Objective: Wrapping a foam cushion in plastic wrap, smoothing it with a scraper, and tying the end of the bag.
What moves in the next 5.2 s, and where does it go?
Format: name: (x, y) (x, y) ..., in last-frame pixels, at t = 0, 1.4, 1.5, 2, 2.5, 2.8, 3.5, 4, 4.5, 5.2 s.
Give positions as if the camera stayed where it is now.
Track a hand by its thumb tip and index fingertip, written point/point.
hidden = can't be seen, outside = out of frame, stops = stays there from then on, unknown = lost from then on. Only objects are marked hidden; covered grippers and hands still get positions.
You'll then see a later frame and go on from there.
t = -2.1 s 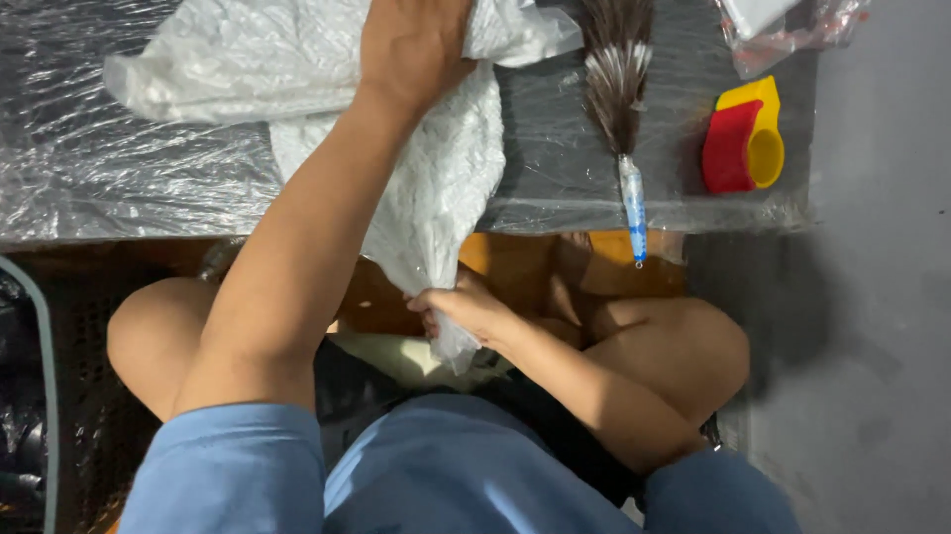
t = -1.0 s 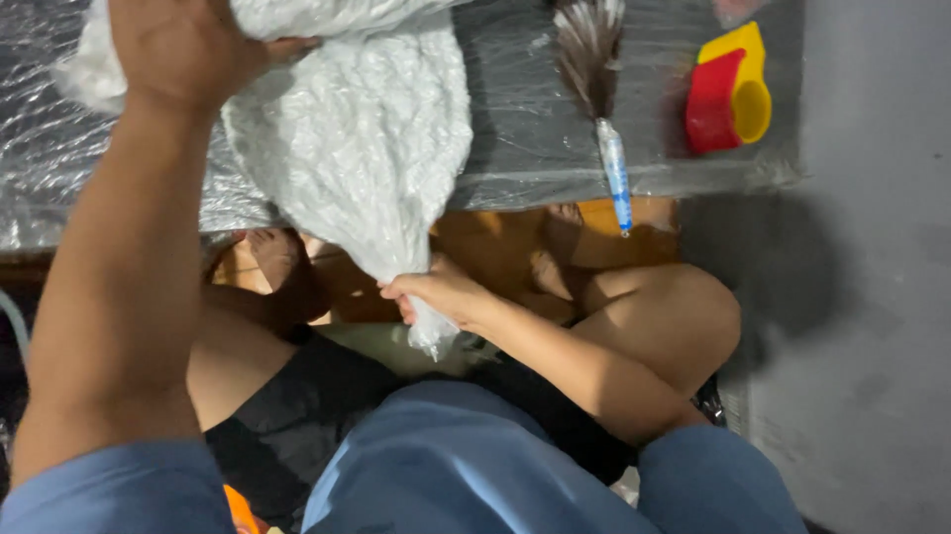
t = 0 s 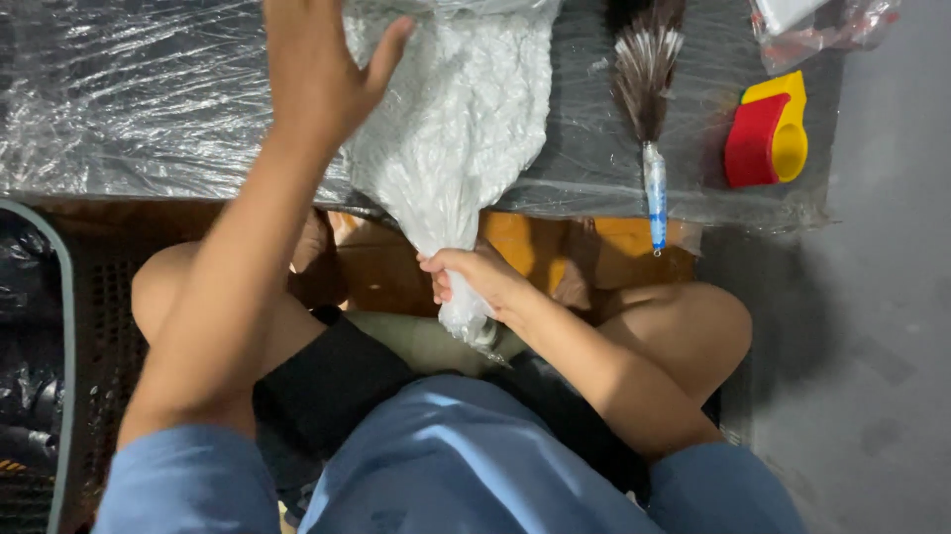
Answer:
white foam cushion in plastic bag: (446, 96) (439, 72) (443, 72) (436, 67) (421, 60) (415, 58) (405, 64) (404, 60) (423, 38) (447, 55)
vacuum hose with grey nozzle: hidden (332, 240) (334, 238) (320, 258) (308, 259) (301, 255) (298, 256) (293, 252) (292, 241) (337, 237)
right hand: (423, 266)/(436, 267) (425, 236)/(440, 263) (422, 234)/(435, 259) (412, 209)/(416, 220) (403, 180)/(408, 202) (391, 171)/(399, 193) (382, 155)/(386, 178) (386, 158)/(394, 179) (441, 101)/(475, 135) (478, 175)/(487, 199)

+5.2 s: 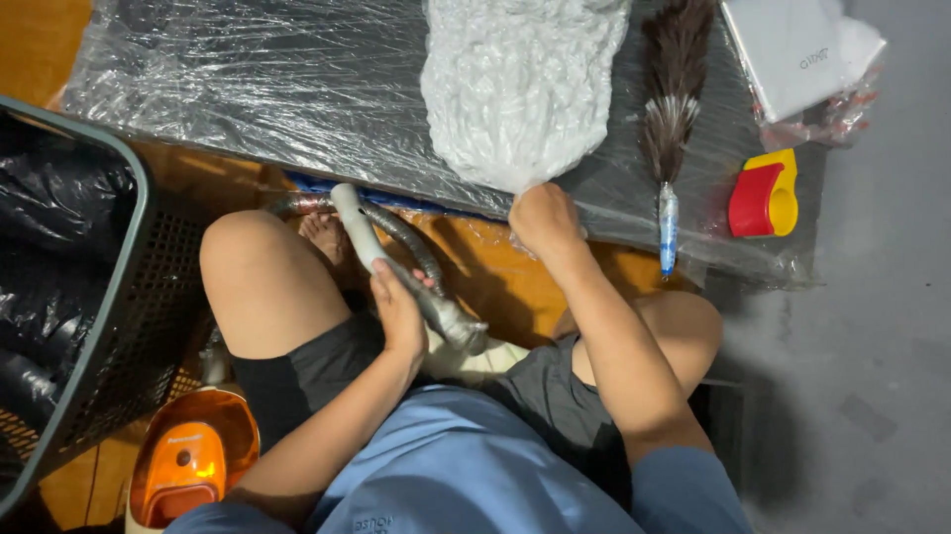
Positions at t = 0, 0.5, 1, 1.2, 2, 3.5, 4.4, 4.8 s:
white foam cushion in plastic bag: (520, 82) (514, 78) (515, 74) (517, 83) (473, 127) (521, 99) (522, 58) (515, 54)
vacuum hose with grey nozzle: (383, 220) (384, 216) (382, 208) (441, 239) stops
left hand: (374, 259)/(397, 263) (437, 206)/(458, 208) (502, 220)/(506, 211) (505, 219)/(512, 214) (123, 493)/(93, 501) (179, 351)/(186, 379) (461, 42)/(435, 76) (461, 49)/(436, 69)
right hand: (525, 188)/(525, 213) (522, 195)/(528, 207) (520, 198)/(524, 217) (515, 208)/(526, 223) (523, 219)/(542, 218) (531, 229)/(537, 231) (539, 201)/(537, 223) (539, 204)/(538, 226)

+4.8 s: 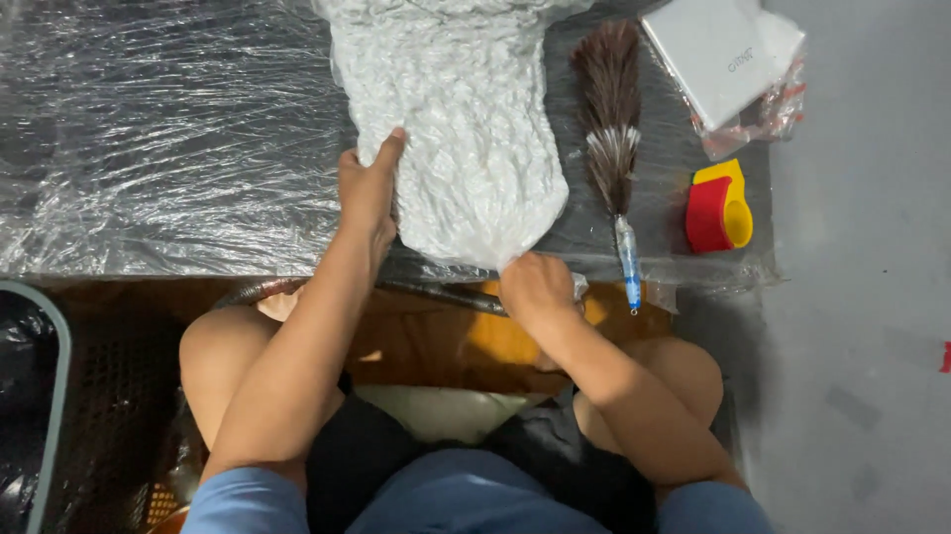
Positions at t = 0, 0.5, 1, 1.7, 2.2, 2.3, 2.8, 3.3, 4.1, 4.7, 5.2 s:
white foam cushion in plastic bag: (456, 119) (399, 102) (458, 115) (393, 133) (409, 137) (410, 137) (450, 133) (462, 126) (462, 127) (462, 125) (473, 130)
left hand: (398, 127)/(375, 146) (533, 209)/(492, 132) (370, 108)/(376, 120) (556, 212)/(518, 126) (371, 168)/(301, 159) (365, 179)/(304, 187) (399, 150)/(313, 113) (407, 160)/(356, 130) (406, 149)/(363, 144) (390, 141)/(364, 155) (517, 206)/(470, 130)
right hand: (514, 265)/(517, 284) (497, 259)/(512, 259) (496, 266)/(510, 261) (487, 286)/(478, 283) (481, 262)/(483, 248) (481, 260)/(483, 248) (498, 276)/(508, 267) (499, 271)/(512, 276) (496, 274)/(508, 284) (497, 273)/(512, 283) (502, 282)/(501, 292)

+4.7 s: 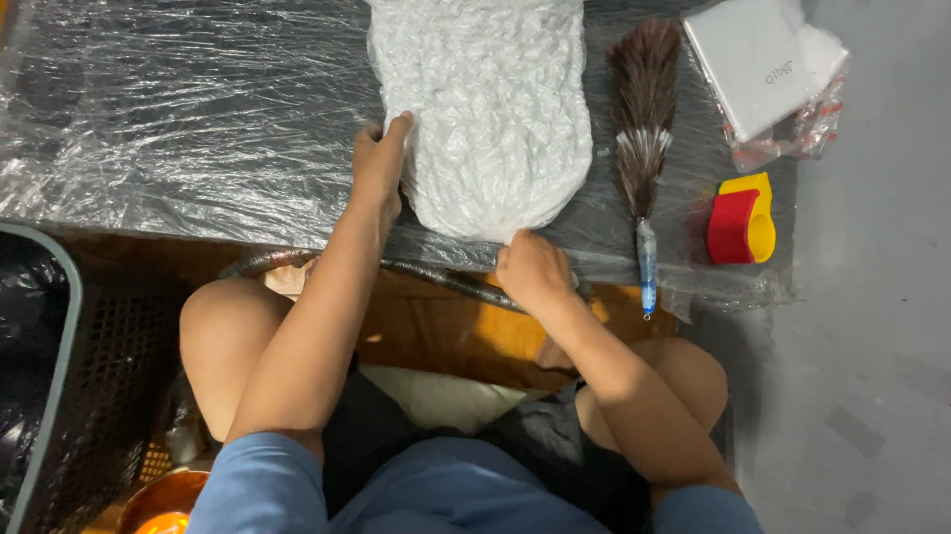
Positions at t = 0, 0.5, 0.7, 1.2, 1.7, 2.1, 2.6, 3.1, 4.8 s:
white foam cushion in plastic bag: (484, 104) (498, 102) (457, 103) (499, 109) (509, 136) (497, 150) (509, 154) (503, 132) (516, 145)
left hand: (412, 112)/(384, 126) (536, 173)/(500, 90) (599, 229)/(600, 148) (564, 226)/(532, 138) (509, 210)/(485, 176) (438, 174)/(404, 187) (481, 169)/(452, 132) (566, 242)/(564, 184) (486, 287)/(489, 291)
right hand: (505, 253)/(518, 266) (509, 261)/(507, 272) (499, 263)/(493, 272) (489, 266)/(477, 263) (496, 264)/(495, 273) (485, 264)/(488, 270) (486, 283)/(476, 285) (488, 273)/(477, 272) (602, 327)/(615, 308)

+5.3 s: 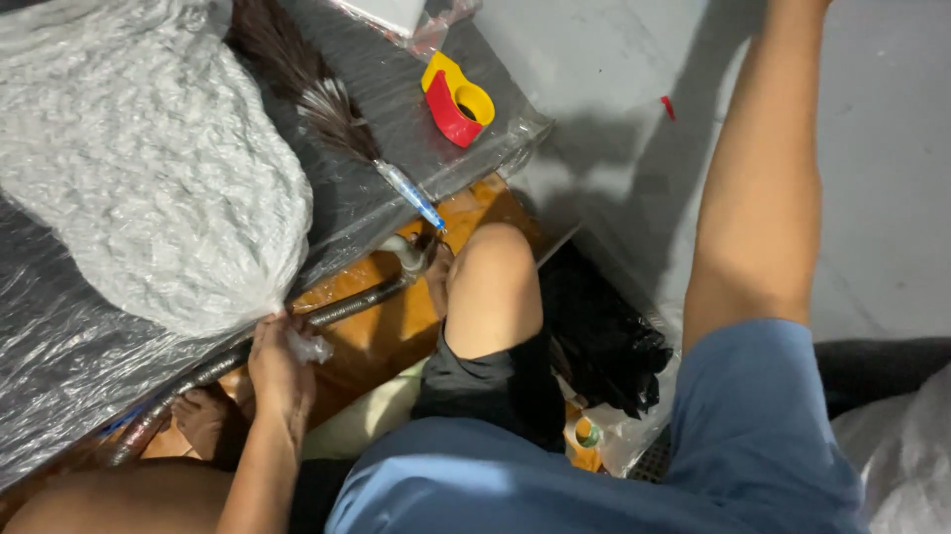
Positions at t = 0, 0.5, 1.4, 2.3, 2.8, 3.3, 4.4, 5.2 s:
white foam cushion in plastic bag: (156, 178) (151, 173) (180, 223) (189, 217) (174, 192) (169, 197) (181, 215) (179, 213)
strip of clear tape: hidden hidden (283, 290) (313, 277) (328, 265) (329, 265) (274, 303) (268, 309)
left hand: (281, 308)/(281, 313) (286, 300)/(299, 302) (225, 323)/(280, 296) (271, 295)/(302, 305) (281, 288)/(311, 303) (277, 292)/(310, 307) (268, 302)/(289, 303) (281, 301)/(303, 305)

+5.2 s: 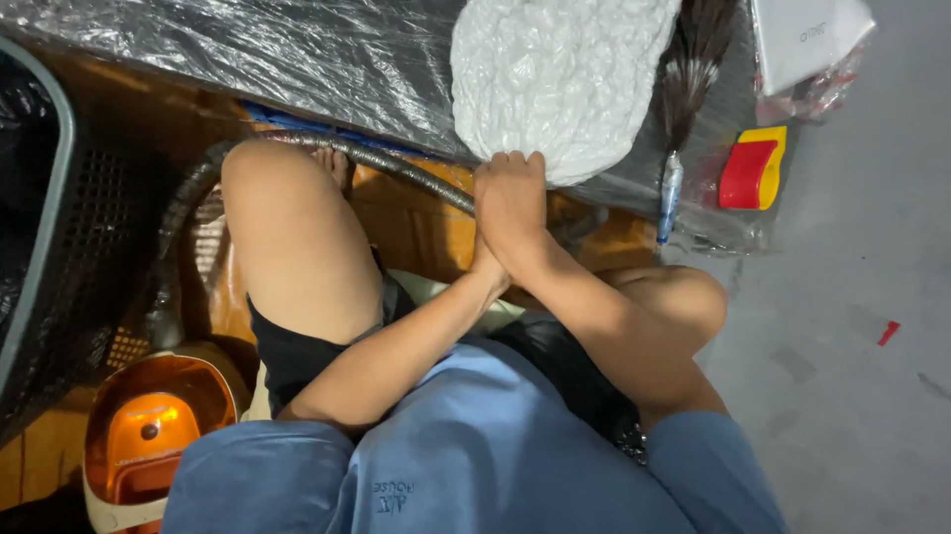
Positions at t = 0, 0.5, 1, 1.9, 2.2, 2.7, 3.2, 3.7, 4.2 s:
strip of clear tape: (524, 197) (536, 203) (558, 211) (562, 216) (562, 215) (559, 215) (554, 219) (567, 216) (556, 219)
left hand: (519, 197)/(523, 215) (536, 212)/(548, 206) (548, 212)/(550, 213) (550, 213)/(548, 216) (548, 209)/(546, 215) (554, 210)/(547, 218) (556, 214)/(551, 221) stops
right hand: (488, 177)/(488, 183) (528, 218)/(531, 209) (573, 220)/(575, 212) (576, 224)/(590, 223) (570, 232)/(568, 223) (568, 228)/(569, 207) (556, 234)/(556, 222) (575, 225)/(572, 219) (565, 221)/(570, 216)

